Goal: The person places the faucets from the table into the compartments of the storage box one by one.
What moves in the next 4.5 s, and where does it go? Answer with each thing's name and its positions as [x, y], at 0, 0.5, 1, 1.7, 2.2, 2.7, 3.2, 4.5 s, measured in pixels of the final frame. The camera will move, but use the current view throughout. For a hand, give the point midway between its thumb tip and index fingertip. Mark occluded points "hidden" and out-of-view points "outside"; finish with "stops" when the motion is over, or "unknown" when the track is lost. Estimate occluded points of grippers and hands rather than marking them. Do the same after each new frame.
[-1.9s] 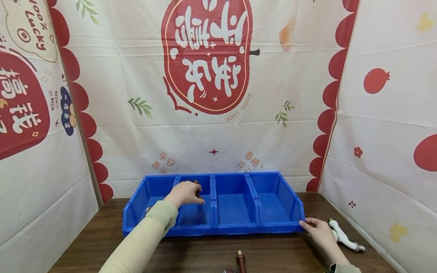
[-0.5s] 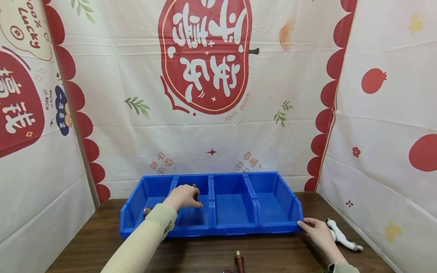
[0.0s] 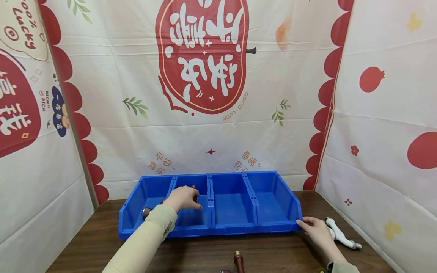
brown faucet with silver-ringed knob: [195, 195] [194, 196] [195, 198] [196, 199] [196, 201] [197, 202] stops

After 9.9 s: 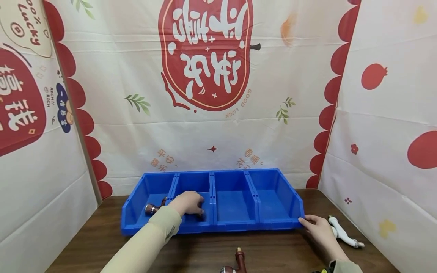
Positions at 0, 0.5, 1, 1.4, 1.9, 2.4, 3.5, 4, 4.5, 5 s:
left hand: [210, 209] [205, 203] [168, 199] [142, 205] [135, 207] stops
right hand: [308, 218] [308, 218] [308, 219] [308, 219] [307, 219] [308, 217] [307, 203] [283, 207] [258, 226] [240, 256]

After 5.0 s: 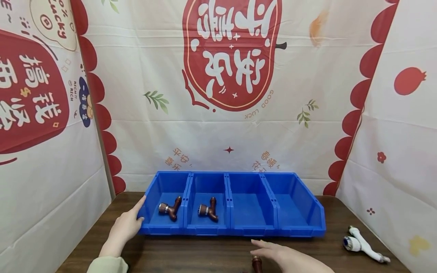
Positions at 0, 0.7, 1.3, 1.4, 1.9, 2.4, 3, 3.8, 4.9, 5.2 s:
right hand: [263, 266] outside outside outside outside outside outside outside stops

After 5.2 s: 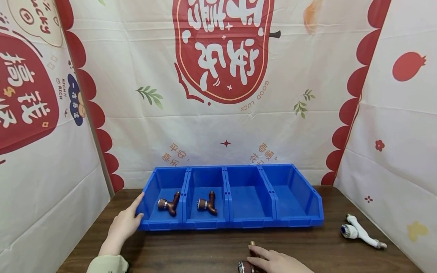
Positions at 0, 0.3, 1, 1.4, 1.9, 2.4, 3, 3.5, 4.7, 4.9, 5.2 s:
brown faucet with brass tip: [253, 265] [253, 266] [253, 265] [253, 262] [253, 256] [253, 251] [255, 240] [255, 236] [254, 233] [254, 232] [255, 228]
right hand: [257, 270] outside [257, 270] [255, 268] [255, 265] [256, 261] [261, 246] [260, 242] [260, 241] [261, 239] [262, 235]

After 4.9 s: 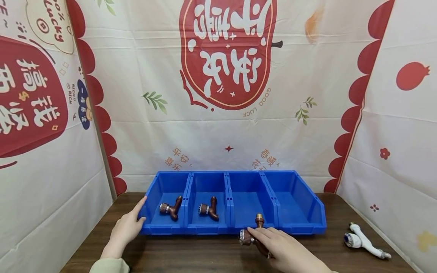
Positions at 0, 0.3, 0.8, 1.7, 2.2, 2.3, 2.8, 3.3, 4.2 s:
brown faucet with brass tip: [256, 237] [257, 234] [256, 230] [258, 222] [256, 218] [256, 217] [255, 215] [256, 213] [254, 209]
right hand: [263, 245] [263, 241] [264, 235] [264, 228] [264, 223] [264, 222] [263, 220] [263, 218] [261, 214]

